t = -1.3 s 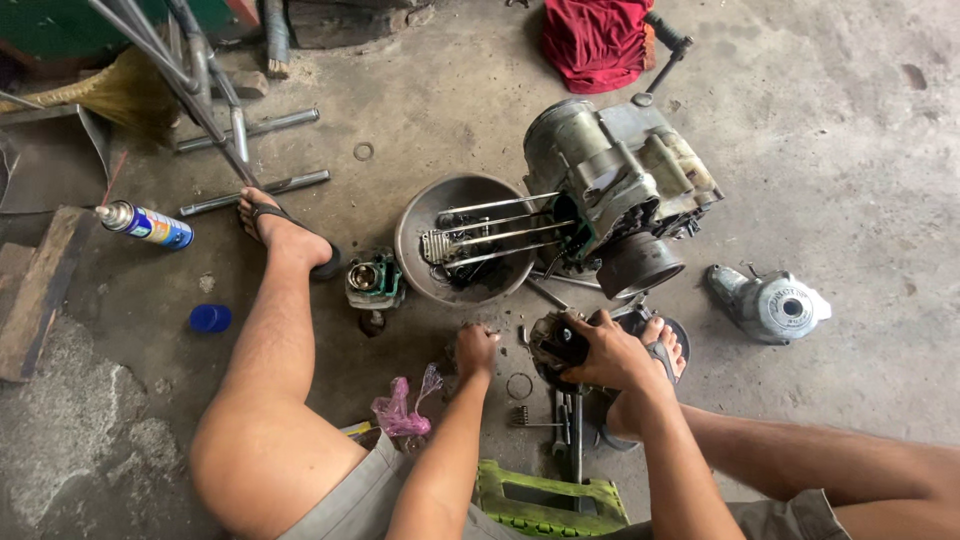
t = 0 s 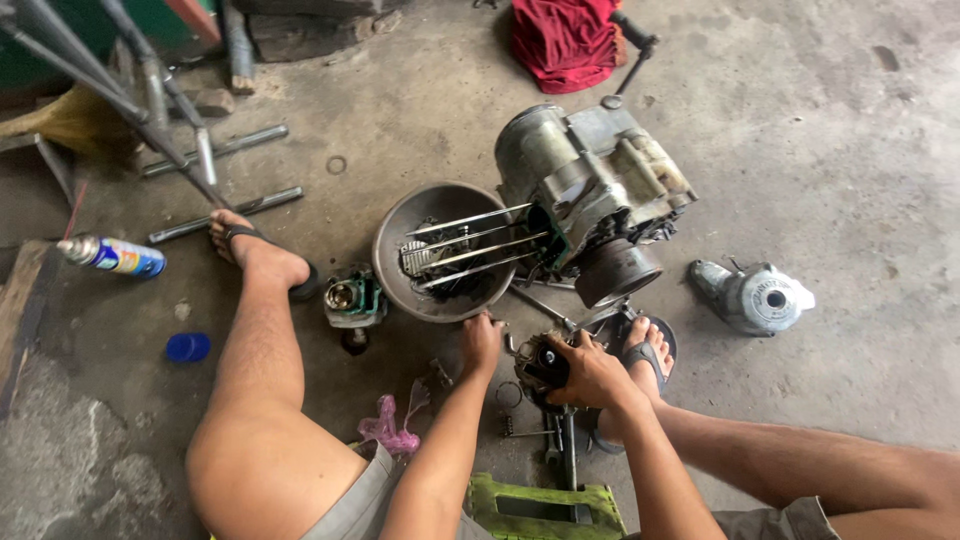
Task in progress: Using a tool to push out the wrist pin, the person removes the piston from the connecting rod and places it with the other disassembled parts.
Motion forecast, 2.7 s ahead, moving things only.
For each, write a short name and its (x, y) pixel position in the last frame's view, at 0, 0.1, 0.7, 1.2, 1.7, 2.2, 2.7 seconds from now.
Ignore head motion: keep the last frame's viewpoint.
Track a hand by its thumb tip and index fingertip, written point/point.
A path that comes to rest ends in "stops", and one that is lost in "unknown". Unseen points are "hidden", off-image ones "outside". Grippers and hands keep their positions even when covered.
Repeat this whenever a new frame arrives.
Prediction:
finned metal cylinder head: (543, 369) (543, 368) (537, 364) (544, 354) (520, 359) (471, 373) (468, 373)
small coil spring: (504, 426) (504, 426) (504, 426) (517, 417) (461, 300) hidden hidden
left hand: (501, 327)/(492, 323) (496, 324)/(490, 323) (464, 297)/(463, 290) (507, 438)/(519, 419) (479, 308)/(457, 285) (466, 381)/(446, 341) (457, 397)/(426, 342)
right hand: (550, 404)/(548, 338) (550, 406)/(548, 340) (544, 404)/(541, 339) (550, 389)/(558, 323) (522, 406)/(537, 326) (480, 429)/(503, 313) (482, 461)/(482, 309)

